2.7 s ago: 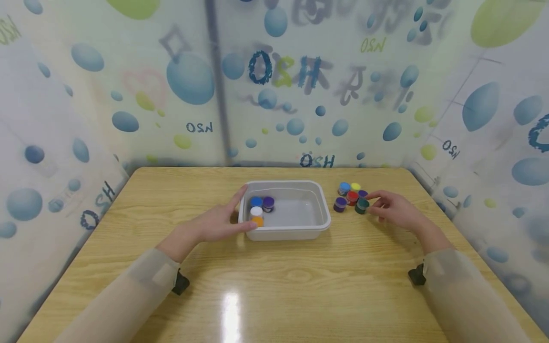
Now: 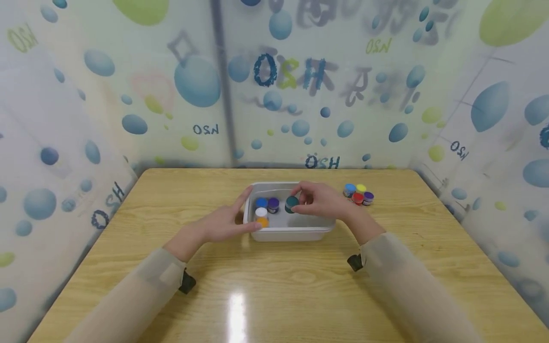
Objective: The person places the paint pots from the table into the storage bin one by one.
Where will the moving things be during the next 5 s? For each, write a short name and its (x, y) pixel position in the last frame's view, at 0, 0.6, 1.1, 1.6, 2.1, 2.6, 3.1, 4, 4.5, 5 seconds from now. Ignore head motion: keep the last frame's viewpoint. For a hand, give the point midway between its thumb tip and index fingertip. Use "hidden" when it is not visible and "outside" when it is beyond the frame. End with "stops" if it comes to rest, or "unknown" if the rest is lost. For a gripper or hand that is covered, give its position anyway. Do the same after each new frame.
dark green paint pot: (292, 204) (275, 210) stops
right hand: (288, 205) (269, 210) (270, 213) (270, 214) (269, 210) (297, 185) (336, 196) (341, 205) (341, 207) (341, 200)

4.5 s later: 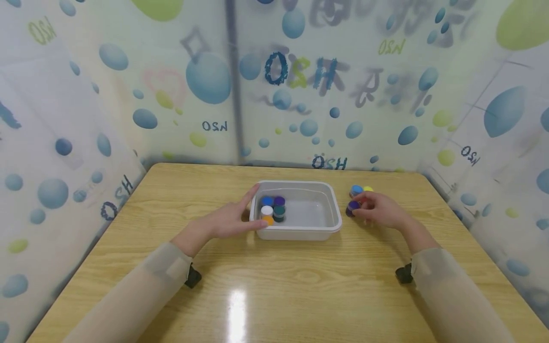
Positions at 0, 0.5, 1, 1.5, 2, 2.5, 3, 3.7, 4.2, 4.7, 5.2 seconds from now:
purple paint pot: (353, 208) (352, 200) (333, 200) (307, 207) (288, 215) (281, 218) stops
right hand: (348, 208) (348, 201) (329, 202) (303, 209) (282, 216) (276, 220) (277, 221) (277, 221) (285, 213) (312, 209) (345, 210)

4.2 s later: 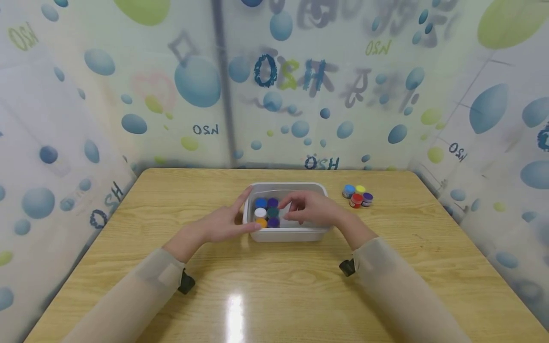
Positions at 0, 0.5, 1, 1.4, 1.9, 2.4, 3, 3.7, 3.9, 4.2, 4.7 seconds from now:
purple paint pot: (367, 199) (367, 199) (367, 199) (367, 199) (367, 199) (367, 199) (368, 202) (354, 201) (347, 195) (331, 193) (300, 198)
right hand: (278, 214) (304, 210) (337, 209) (358, 208) (370, 203) (365, 198) (364, 202) (350, 202) (342, 197) (327, 194) (296, 200)

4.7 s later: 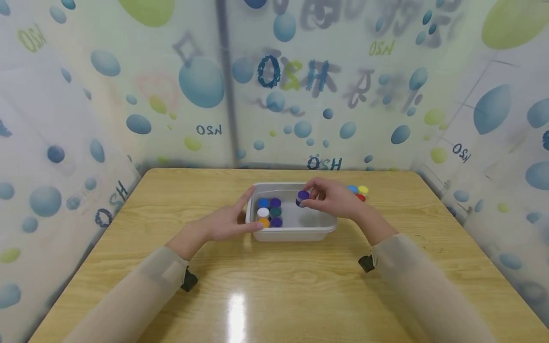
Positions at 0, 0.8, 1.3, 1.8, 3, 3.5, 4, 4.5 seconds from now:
purple paint pot: (303, 198) (288, 201) stops
right hand: (299, 200) (282, 200) (284, 205) (284, 206) (285, 208) (285, 197) (321, 189) (355, 201)

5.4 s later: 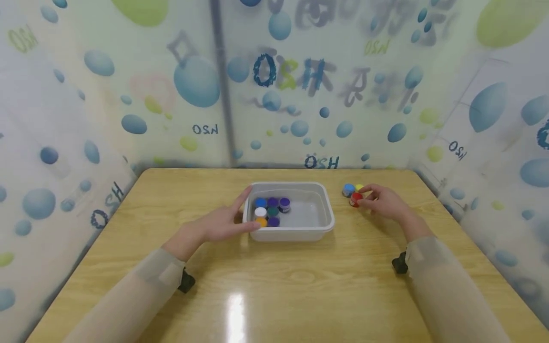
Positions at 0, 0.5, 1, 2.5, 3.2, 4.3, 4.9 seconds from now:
red paint pot: (356, 199) (356, 199) (355, 200) (290, 206) (286, 210) stops
right hand: (353, 198) (352, 200) (351, 200) (286, 208) (281, 212) (281, 211) (309, 195)

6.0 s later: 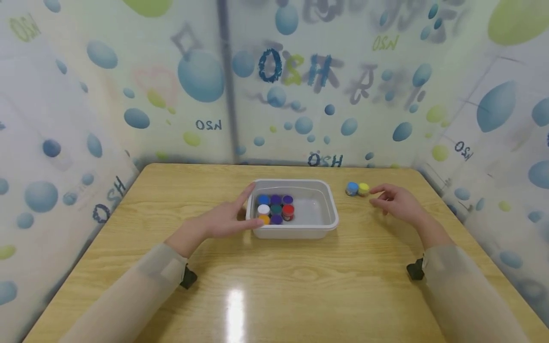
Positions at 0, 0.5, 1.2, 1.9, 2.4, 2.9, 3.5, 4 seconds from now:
yellow paint pot: (364, 189) (363, 188) (363, 189) (367, 192) (347, 188) (316, 193) (294, 202) (291, 209)
right hand: (365, 197) (361, 188) (358, 189) (361, 192) (342, 190) (312, 196) (290, 204) (287, 210)

